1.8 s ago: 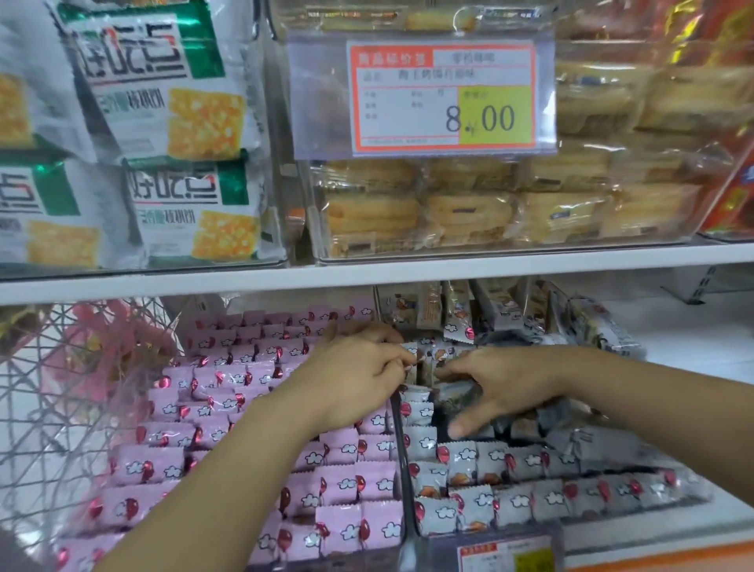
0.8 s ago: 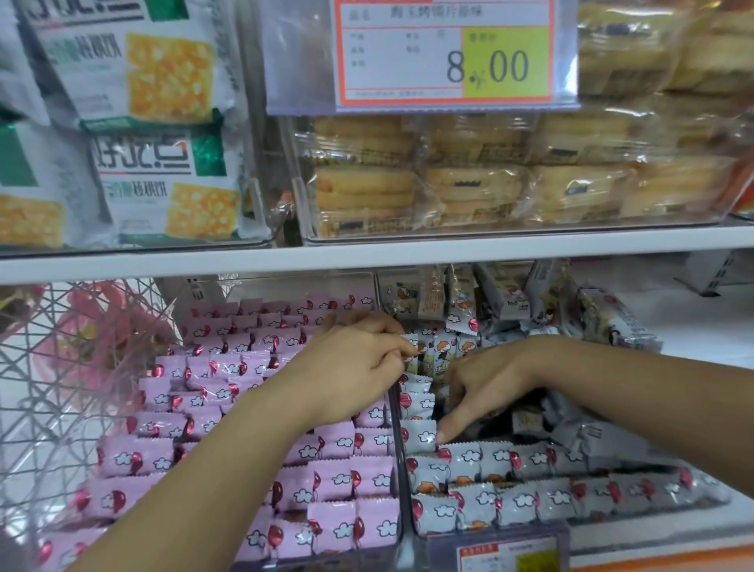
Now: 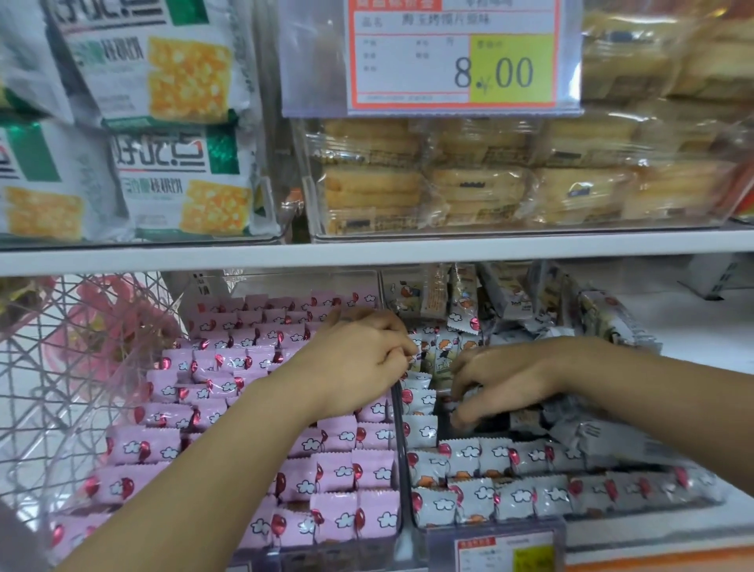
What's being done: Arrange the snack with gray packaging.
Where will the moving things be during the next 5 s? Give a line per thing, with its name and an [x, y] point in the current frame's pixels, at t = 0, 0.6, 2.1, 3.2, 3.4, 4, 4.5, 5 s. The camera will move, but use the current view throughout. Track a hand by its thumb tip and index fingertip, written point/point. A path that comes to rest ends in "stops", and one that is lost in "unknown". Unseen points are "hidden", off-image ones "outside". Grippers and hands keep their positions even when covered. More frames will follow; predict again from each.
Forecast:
gray snack packet: hidden hidden [460, 354] [681, 394] [712, 396] [651, 417] [660, 417] [541, 379]
gray snack packet: hidden hidden hidden hidden hidden [525, 365] [609, 367] [532, 342]
left hand: [401, 347]/[423, 350] [403, 347]/[423, 350] [416, 342]/[421, 337] [479, 414]/[462, 395] [473, 410]/[454, 394] [485, 355]/[508, 352] [555, 389]/[576, 377] [444, 378]/[454, 343]
right hand: [449, 428]/[464, 405] [459, 447]/[493, 427] [464, 362]/[443, 333] [696, 360]/[697, 331] [726, 356]/[726, 327] [713, 401]/[648, 346] [722, 393]/[662, 341] [529, 371]/[534, 336]

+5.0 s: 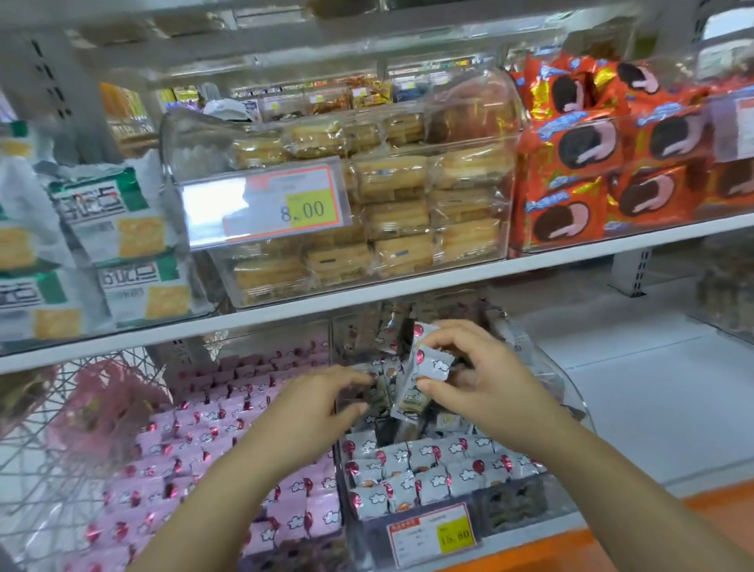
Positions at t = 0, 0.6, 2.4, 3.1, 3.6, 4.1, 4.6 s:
gray snack packet: [423, 382] [381, 397] hidden hidden hidden hidden hidden
gray snack packet: [413, 356] [366, 379] hidden hidden hidden hidden hidden
gray snack packet: hidden hidden [394, 428] [408, 383] [390, 404] hidden hidden
gray snack packet: hidden hidden [433, 417] [433, 417] [433, 417] [418, 422] [395, 394]
left hand: [369, 397]/[378, 368] [352, 381]/[364, 351] [362, 384]/[385, 388] [363, 385]/[380, 393] [363, 387]/[381, 395] [368, 392]/[377, 411] [363, 392]/[370, 410]
right hand: [414, 378]/[413, 351] [370, 407]/[362, 384] [393, 467]/[367, 441] [408, 379]/[397, 373] [383, 400]/[369, 394] [403, 425]/[409, 418] [391, 398]/[385, 360]

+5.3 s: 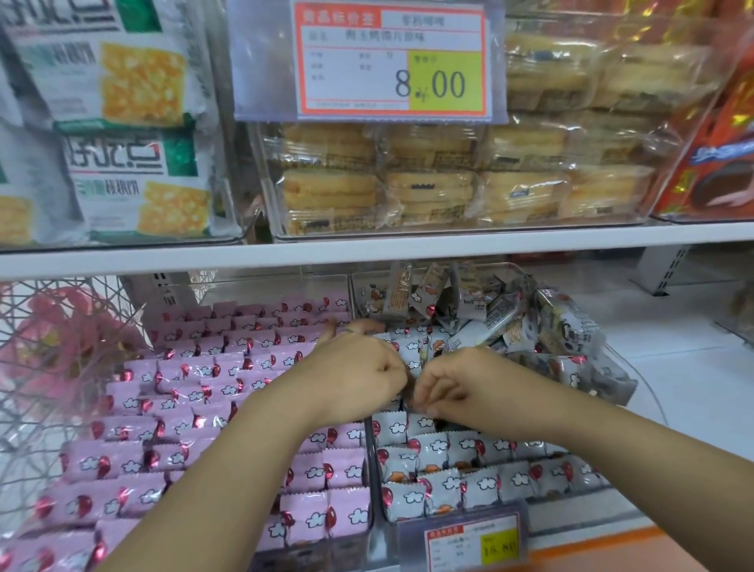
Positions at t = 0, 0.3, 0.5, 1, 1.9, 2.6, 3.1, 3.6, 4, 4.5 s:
gray snack packet: hidden [520, 396] [520, 396] [536, 401] [578, 406] [443, 354] [431, 357] [460, 349] [460, 349] hidden
gray snack packet: hidden hidden hidden hidden hidden hidden hidden hidden [460, 311] [442, 343]
left hand: [393, 365]/[393, 394] [395, 361]/[411, 383] [408, 361]/[426, 361] [495, 398]/[535, 369] [526, 365]/[547, 365] [404, 358]/[423, 341] [396, 359]/[423, 352] [407, 372]/[426, 375] [402, 371]/[426, 372] [451, 312]/[440, 317]
right hand: [423, 404]/[412, 406] [472, 360]/[455, 351] [552, 345]/[545, 340] [626, 340]/[627, 339] [533, 377]/[537, 295] [451, 352]/[439, 332] [440, 356]/[422, 348] [468, 335]/[452, 310] [482, 295]/[471, 293] [451, 387]/[461, 350]

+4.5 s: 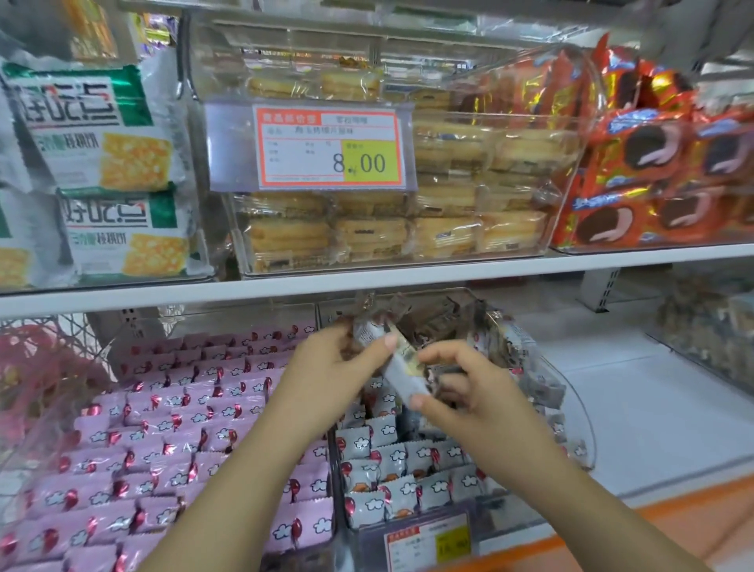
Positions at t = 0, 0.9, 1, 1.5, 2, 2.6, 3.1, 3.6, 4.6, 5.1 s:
gray snack packet: [395, 361] [404, 397] [404, 402] [398, 397] hidden hidden hidden hidden hidden hidden
gray snack packet: hidden [512, 337] [509, 336] [534, 333] [454, 352] [411, 395] [410, 401] [404, 410] [408, 410] hidden
gray snack packet: hidden hidden hidden hidden hidden hidden hidden [448, 396] [451, 381] [528, 377]
left hand: [401, 333]/[394, 338] [403, 390]/[414, 363] [401, 391]/[415, 365] [395, 393]/[393, 376] [425, 349]/[418, 323] [417, 383]/[417, 374] [414, 396]/[416, 378] [405, 403]/[410, 376] [412, 399]/[416, 385] [459, 449]/[440, 398]
right hand: [404, 400]/[410, 365] [518, 344]/[516, 326] [512, 351]/[517, 320] [535, 339]/[536, 317] [480, 371]/[489, 355] [433, 418]/[425, 428] [429, 399]/[418, 410] [454, 380]/[433, 382] [464, 362]/[449, 360] [534, 342]/[535, 332]

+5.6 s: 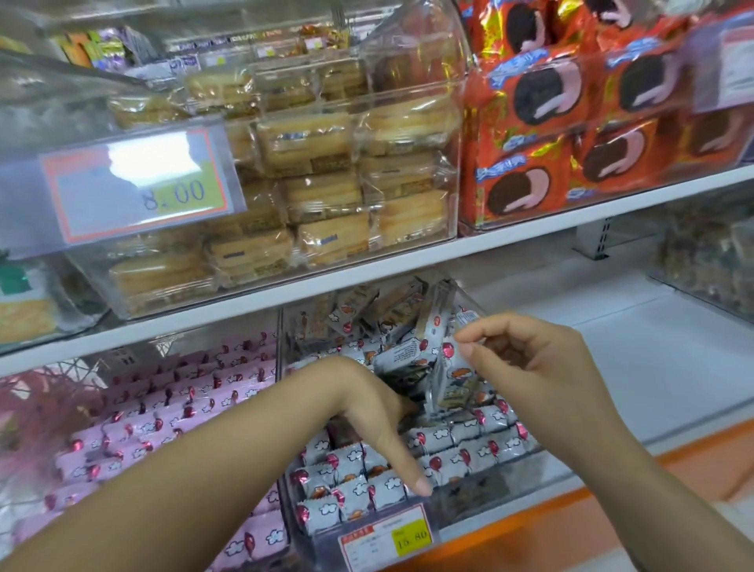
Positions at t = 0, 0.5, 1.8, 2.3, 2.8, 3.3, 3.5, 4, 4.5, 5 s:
gray snack packet: [454, 375] [454, 377] [456, 374] [401, 392] [388, 406] [389, 405] [389, 407] [378, 418] [373, 422] [367, 424]
left hand: [427, 474]/[403, 416] [427, 475]/[419, 405] [438, 379]/[412, 395] [376, 389]/[401, 396] [371, 386]/[385, 372] [372, 387]/[382, 394] [370, 386]/[377, 391] [358, 383]/[370, 396] [391, 419]/[404, 392] [379, 429]/[387, 402]
right hand: [458, 345]/[451, 346] [457, 347]/[449, 349] [458, 342]/[452, 343] [423, 354]/[412, 354] [403, 386]/[386, 384] [390, 390]/[378, 369] [387, 387]/[376, 373] [379, 403]/[371, 393] [406, 389]/[389, 370] [398, 391]/[390, 366]

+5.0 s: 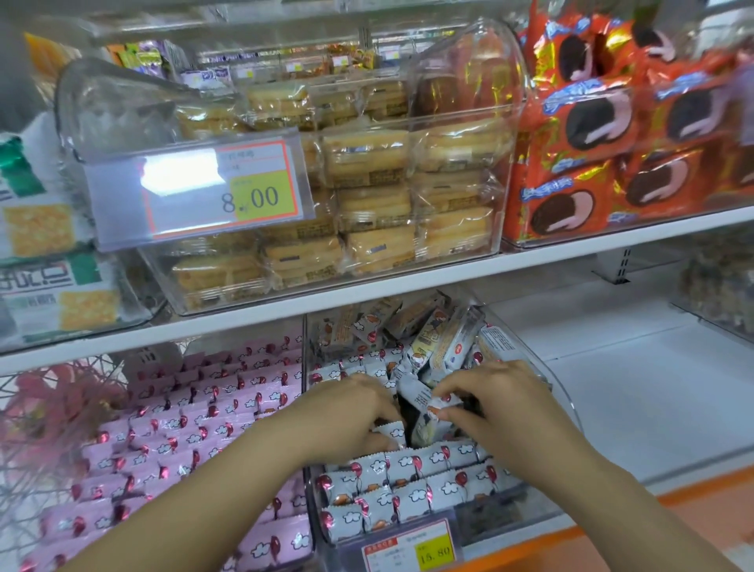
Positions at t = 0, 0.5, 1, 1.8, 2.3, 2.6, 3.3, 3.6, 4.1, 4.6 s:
gray snack packet: [436, 419] [483, 345] [492, 355] [478, 365] [453, 401] [471, 384] [476, 395] [477, 393] [483, 385] [502, 383]
gray snack packet: hidden hidden hidden hidden hidden [419, 421] [419, 419] [421, 416] [428, 402] [419, 371]
left hand: [402, 440]/[409, 413] [454, 420]/[452, 410] [477, 468]/[418, 446] [459, 475]/[439, 429] [402, 414]/[410, 407] [418, 396]/[423, 374] [440, 403]/[423, 370] [431, 397]/[423, 378] [440, 393]/[447, 364] [417, 401]/[403, 367]
right hand: [426, 402]/[417, 377] [504, 346]/[509, 331] [507, 353]/[514, 339] [500, 360]/[494, 344] [470, 371]/[454, 371] [491, 351]/[481, 349] [493, 359]/[481, 355] [495, 357]/[485, 353] [512, 341]/[507, 330] [515, 335]/[513, 337]

